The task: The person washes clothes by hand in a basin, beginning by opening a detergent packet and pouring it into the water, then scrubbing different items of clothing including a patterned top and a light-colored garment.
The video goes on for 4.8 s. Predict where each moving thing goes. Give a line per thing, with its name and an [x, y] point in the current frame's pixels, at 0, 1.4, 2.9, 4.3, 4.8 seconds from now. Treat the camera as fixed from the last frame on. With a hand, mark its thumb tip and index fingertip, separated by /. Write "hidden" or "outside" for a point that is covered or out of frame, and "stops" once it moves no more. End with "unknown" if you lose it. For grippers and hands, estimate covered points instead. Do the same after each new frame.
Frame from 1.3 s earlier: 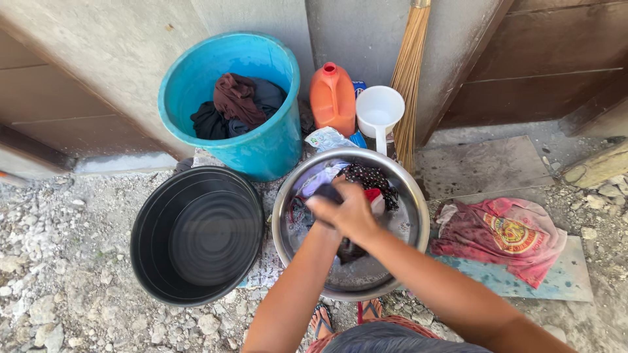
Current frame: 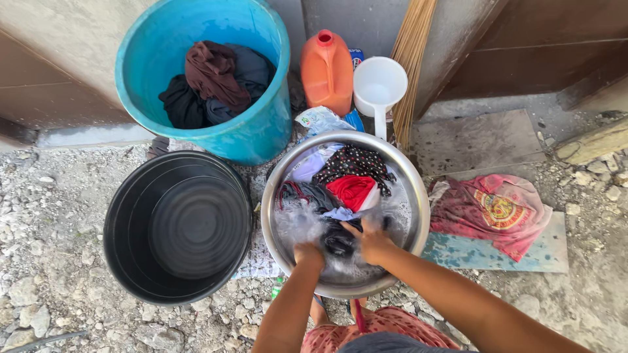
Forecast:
lavender shirt with black trim: [339, 231] [340, 192] [332, 218] [322, 203] [324, 203]
left hand: [319, 264]/[315, 247] [236, 175]/[320, 141] [310, 196]/[338, 191] [311, 183]/[323, 174] [344, 195]/[357, 184]
right hand: [363, 249]/[344, 220] [365, 220]/[360, 213] [322, 224]/[332, 201] [353, 189]/[345, 174] [332, 198]/[333, 197]

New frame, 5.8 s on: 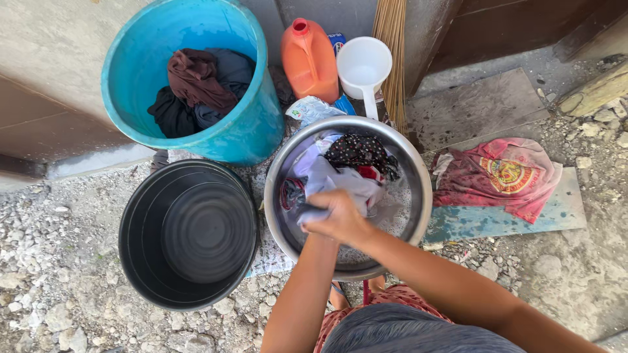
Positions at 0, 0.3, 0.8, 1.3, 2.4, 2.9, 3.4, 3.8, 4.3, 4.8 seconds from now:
lavender shirt with black trim: [334, 191] [327, 207] [325, 175] [323, 180] [323, 206] [319, 198] [298, 181] [316, 194] [330, 208] [330, 198]
left hand: [327, 181]/[346, 166] [332, 180]/[350, 165] [260, 188]/[280, 169] [263, 187]/[280, 166] [335, 181]/[346, 186] [324, 184]/[332, 186] [331, 190]/[338, 189] [324, 187]/[327, 180] [362, 187]/[358, 176] [326, 215]/[328, 212]
right hand: [312, 212]/[312, 205] [318, 193]/[330, 190] [417, 97]/[413, 107] [415, 102]/[410, 104] [320, 196]/[328, 191] [365, 190]/[360, 145] [388, 150]/[382, 135] [372, 184]/[365, 161] [324, 184]/[328, 178] [388, 126]/[388, 127]

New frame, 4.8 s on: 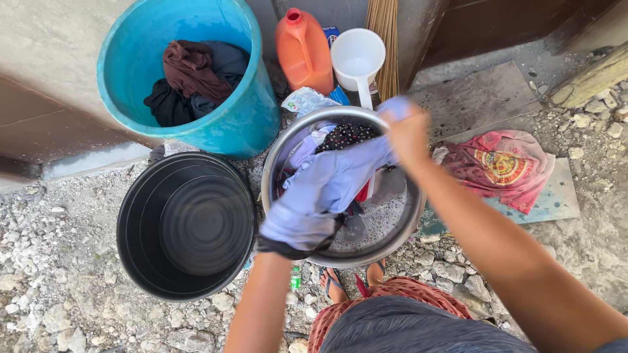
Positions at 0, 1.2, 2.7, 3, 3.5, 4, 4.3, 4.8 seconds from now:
lavender shirt with black trim: [329, 186] [335, 189] [348, 198] [339, 198] [314, 184] [343, 202] [346, 201] [349, 189]
left hand: [326, 203]/[327, 200] [318, 228]/[317, 224] [350, 191]/[350, 191] [338, 199]/[348, 203] [268, 159]/[280, 156] [325, 152]/[338, 155] [325, 155]/[338, 158] [350, 201]/[345, 181]
right hand: [385, 114]/[385, 116] [367, 220]/[356, 207] [334, 161]/[325, 166] [327, 151]/[325, 156] [345, 197]/[337, 154] [309, 171]/[316, 168] [315, 179]/[320, 176] [343, 128]/[338, 131]

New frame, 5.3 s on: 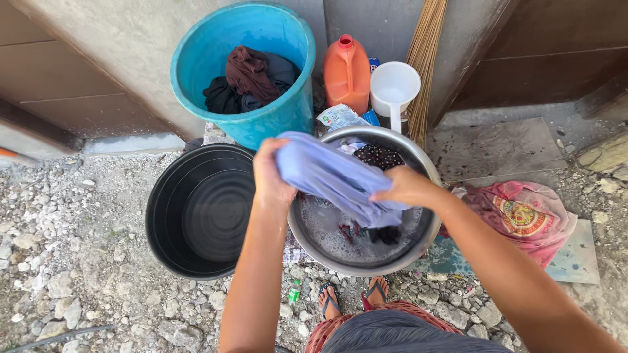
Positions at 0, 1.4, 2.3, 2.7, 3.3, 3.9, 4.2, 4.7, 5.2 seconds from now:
lavender shirt with black trim: [339, 181] [386, 169] [370, 203] [367, 205] [349, 183] [369, 201] [367, 199] [348, 172] [360, 193]
left hand: [289, 140]/[298, 141] [350, 209]/[338, 206] [351, 163]/[363, 164] [370, 167]/[359, 185] [321, 138]/[325, 139] [348, 163]/[362, 161] [354, 165]/[372, 172] [326, 144]/[334, 141] [349, 173]/[363, 172]
right hand: [373, 199]/[373, 179] [436, 93]/[418, 91] [348, 165]/[354, 166] [369, 152]/[364, 163] [372, 197]/[379, 158] [344, 165]/[348, 161] [353, 144]/[364, 150] [350, 188]/[354, 173] [325, 201]/[330, 192]

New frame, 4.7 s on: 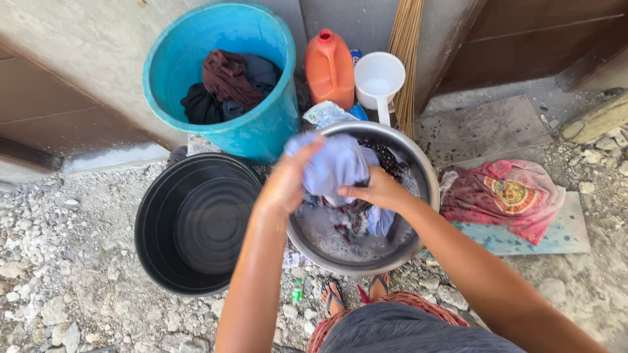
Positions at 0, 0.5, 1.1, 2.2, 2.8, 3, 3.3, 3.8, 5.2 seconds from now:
lavender shirt with black trim: [339, 172] [352, 190] [355, 184] [367, 196] [361, 197] [369, 178] [351, 175] [353, 193] [344, 185]
left hand: [314, 146]/[321, 141] [339, 170]/[353, 168] [314, 169]/[326, 171] [350, 170]/[362, 166] [354, 171]/[348, 172] [359, 210]/[356, 189] [300, 145]/[309, 143] [338, 165]/[351, 162] [284, 137]/[296, 136]
right hand: [342, 187]/[345, 171] [318, 204]/[323, 194] [387, 120]/[388, 128] [344, 171]/[352, 161] [364, 160]/[358, 163] [392, 113]/[384, 117] [390, 146]/[392, 115] [336, 172]/[331, 166] [377, 192]/[374, 172]

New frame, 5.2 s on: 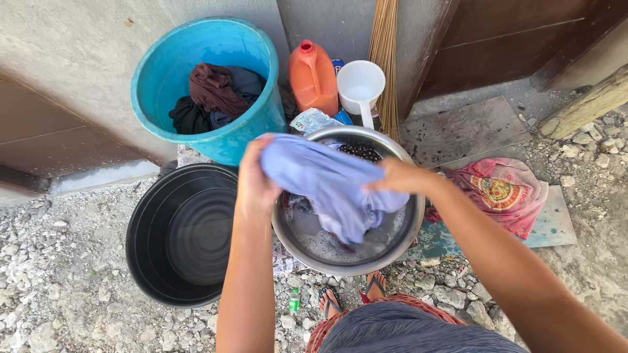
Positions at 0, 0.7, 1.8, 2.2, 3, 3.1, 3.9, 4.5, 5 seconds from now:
lavender shirt with black trim: [334, 184] [357, 187] [348, 186] [348, 195] [329, 188] [329, 191] [329, 198] [325, 186] [327, 204]
left hand: [273, 141]/[284, 139] [327, 158]/[338, 155] [308, 180]/[323, 166] [336, 168]/[349, 167] [334, 211]/[330, 198] [340, 219]/[333, 204] [306, 208]/[299, 202] [305, 179]/[319, 172] [320, 167]/[331, 169]
right hand: [366, 190]/[363, 171] [318, 185]/[320, 174] [306, 195]/[307, 188] [324, 167]/[329, 163] [359, 204]/[365, 191] [362, 207]/[370, 192] [364, 189]/[367, 174] [309, 198]/[308, 197] [327, 156]/[334, 158]

